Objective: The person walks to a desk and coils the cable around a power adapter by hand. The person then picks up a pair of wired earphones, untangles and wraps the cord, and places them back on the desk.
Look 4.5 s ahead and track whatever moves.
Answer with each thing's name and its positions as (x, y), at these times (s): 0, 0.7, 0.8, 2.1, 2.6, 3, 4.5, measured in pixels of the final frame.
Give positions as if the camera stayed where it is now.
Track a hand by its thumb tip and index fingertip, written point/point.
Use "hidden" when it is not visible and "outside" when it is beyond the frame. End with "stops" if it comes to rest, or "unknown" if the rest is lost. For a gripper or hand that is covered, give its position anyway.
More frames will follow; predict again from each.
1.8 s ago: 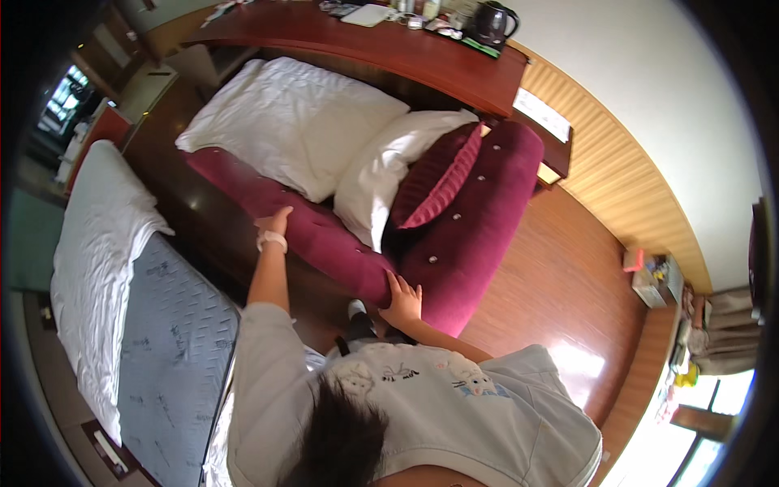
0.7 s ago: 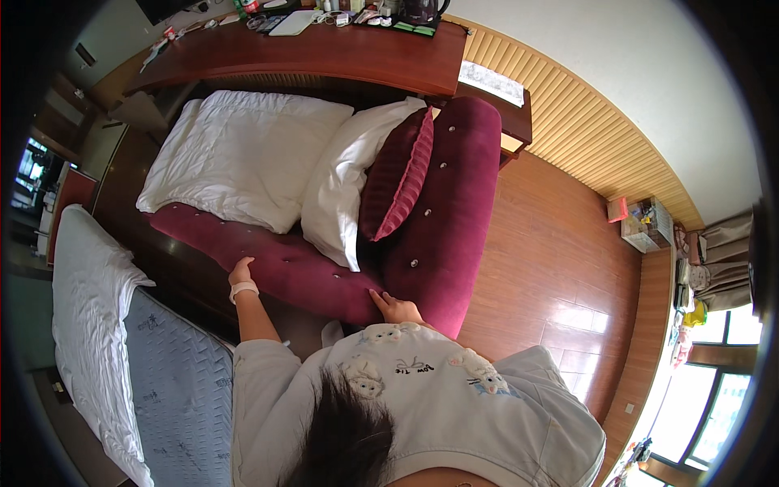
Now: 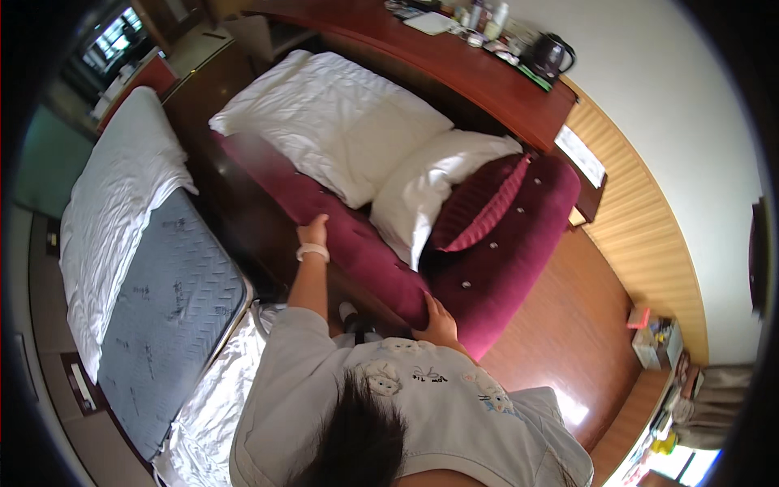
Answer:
left hand: (335, 211)/(320, 217) (281, 308)/(284, 310) (285, 314)/(286, 314) (190, 169)/(192, 172) (186, 127)/(186, 128) (183, 111)/(183, 113) (263, 24)/(269, 18)
right hand: (417, 328)/(433, 290) (351, 247)/(369, 217) (341, 241)/(354, 212) (236, 139)/(250, 143) (237, 115)/(243, 121) (242, 98)/(242, 101) (238, 105)/(238, 109)

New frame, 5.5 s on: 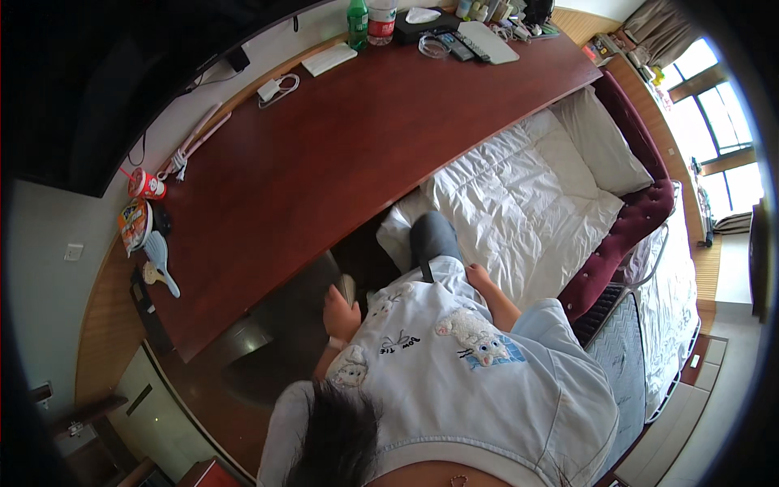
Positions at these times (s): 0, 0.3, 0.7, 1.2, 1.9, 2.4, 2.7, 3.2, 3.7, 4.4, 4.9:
white power adapter with cable: (522, 32) (522, 32) (522, 32) (522, 32) (525, 42) (549, 60) (543, 73) (550, 64) (541, 59) (630, 123) (521, 70)
left hand: (353, 304)/(332, 286) (356, 287)/(331, 277) (439, 116)/(428, 93) (447, 103)/(431, 81) unknown
right hand: (463, 267)/(463, 270) (487, 220)/(487, 223) (515, 90)/(520, 87) (521, 54)/(523, 40) (522, 52)/(527, 43) (541, 67)/(553, 65) (532, 88)/(541, 82) (566, 98)/(543, 81) (534, 108)/(513, 73) (632, 138)/(653, 147) (506, 89)/(482, 84)

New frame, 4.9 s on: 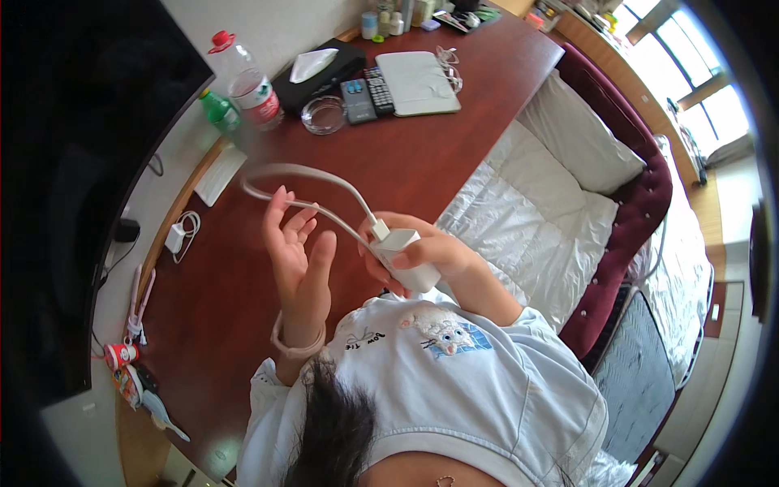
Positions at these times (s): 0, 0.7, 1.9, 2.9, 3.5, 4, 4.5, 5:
white power adapter with cable: (405, 258) (374, 241) (374, 238) (392, 246) (378, 246) (364, 253) (422, 171) (353, 259)
left hand: (333, 237)/(284, 188) (332, 218)/(317, 204) (302, 220)/(300, 228) (311, 247)/(307, 229) (299, 207)/(294, 205) (330, 206)/(324, 206) (341, 255)/(348, 272) (336, 233)/(311, 239)
right hand: (399, 260)/(364, 244) (371, 246)/(339, 182) (353, 258)/(333, 198) (370, 204)/(360, 222) (354, 219)/(339, 215) (340, 230)/(327, 214) (429, 133)/(412, 116) (345, 280)/(331, 256)

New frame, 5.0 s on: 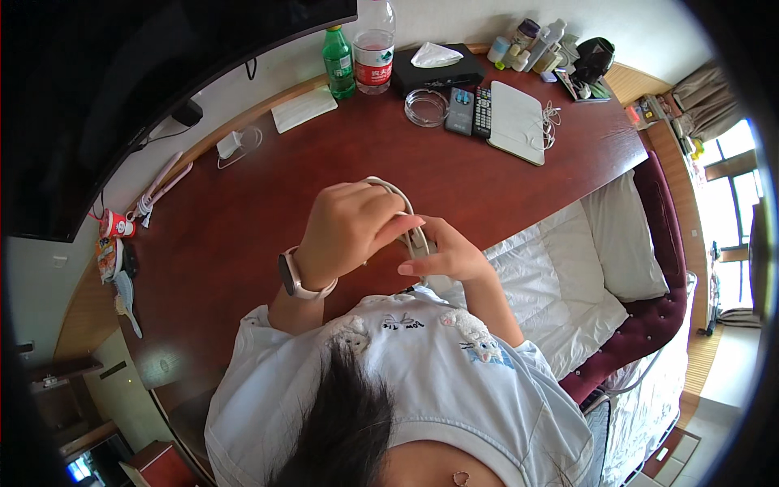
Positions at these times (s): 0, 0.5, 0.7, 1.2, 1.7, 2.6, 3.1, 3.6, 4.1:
white power adapter with cable: (420, 250) (429, 272) (445, 261) (413, 257) (449, 237) (569, 108) (563, 110) (561, 109) (575, 123)
left hand: (417, 218)/(394, 212) (390, 194)/(358, 177) (343, 180)/(350, 174) (391, 205)/(391, 191) (397, 198)/(391, 183) (412, 158)/(391, 139) stops
right hand: (400, 265)/(391, 236) (408, 271)/(390, 255) (439, 241)/(414, 230) (402, 224)/(396, 192) (437, 210)/(437, 196) (569, 113)/(578, 109) (559, 116)/(572, 98) (552, 108)/(564, 100) (572, 113)/(578, 116)

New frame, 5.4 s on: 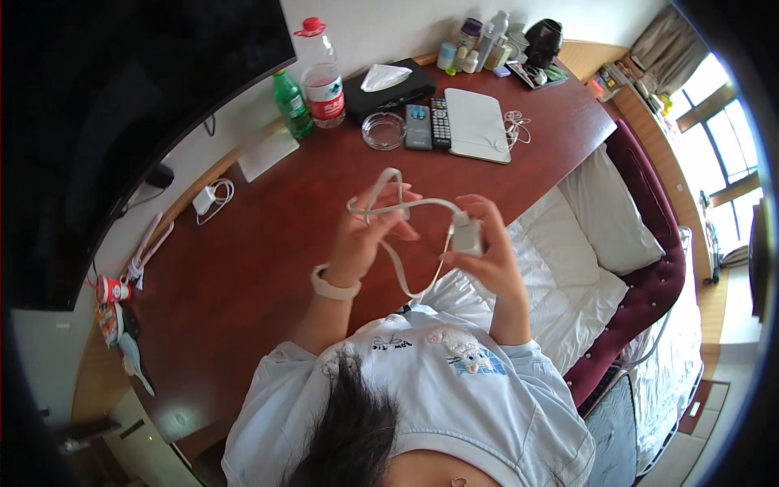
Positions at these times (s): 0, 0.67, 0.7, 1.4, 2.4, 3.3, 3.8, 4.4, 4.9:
white power adapter with cable: (465, 236) (459, 276) (459, 279) (463, 233) (405, 290) (400, 267) (448, 237) (397, 290) (404, 261)
left hand: (395, 209)/(402, 184) (366, 242)/(320, 181) (371, 238)/(327, 178) (419, 283)/(417, 275) (384, 262)/(371, 254) (385, 285)/(375, 271) (386, 290)/(381, 288) (366, 277)/(347, 266) (369, 252)/(361, 225)
right hand: (443, 256)/(461, 211) (477, 276)/(457, 224) (476, 283)/(454, 229) (437, 236)/(470, 194) (396, 315)/(390, 271) (385, 290)/(388, 244) (435, 240)/(441, 208) (398, 318)/(384, 284) (398, 280)/(393, 239)

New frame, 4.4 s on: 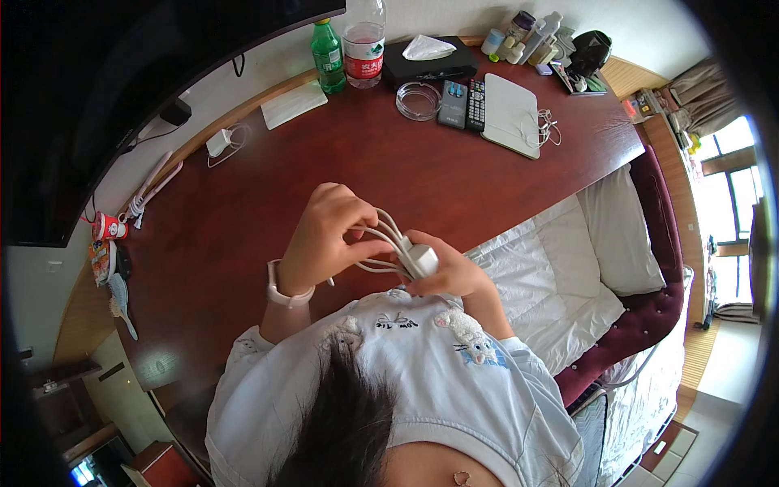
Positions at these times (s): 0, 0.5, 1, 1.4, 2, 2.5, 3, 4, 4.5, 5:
white power adapter with cable: (419, 259) (431, 230) (427, 221) (435, 227) (534, 182) (568, 98) (557, 96) (569, 98) stops
white wired earphones: (545, 128) (545, 128) (545, 128) (545, 128) (545, 128) (545, 128) (545, 128) (544, 125) (464, 173) (421, 246)
left hand: (385, 241)/(368, 226) (392, 215)/(385, 186) (379, 181)/(388, 175) (407, 188)/(411, 185) (386, 153)/(365, 142) (390, 150)/(369, 128) unknown
right hand: (408, 291)/(399, 253) (417, 250)/(417, 207) (403, 250)/(412, 213) (424, 257)/(412, 219) (516, 191)/(527, 173) (563, 108)/(577, 102) (549, 103)/(570, 96) (538, 136)/(548, 122) (465, 191)/(469, 184) (425, 251)/(429, 241)

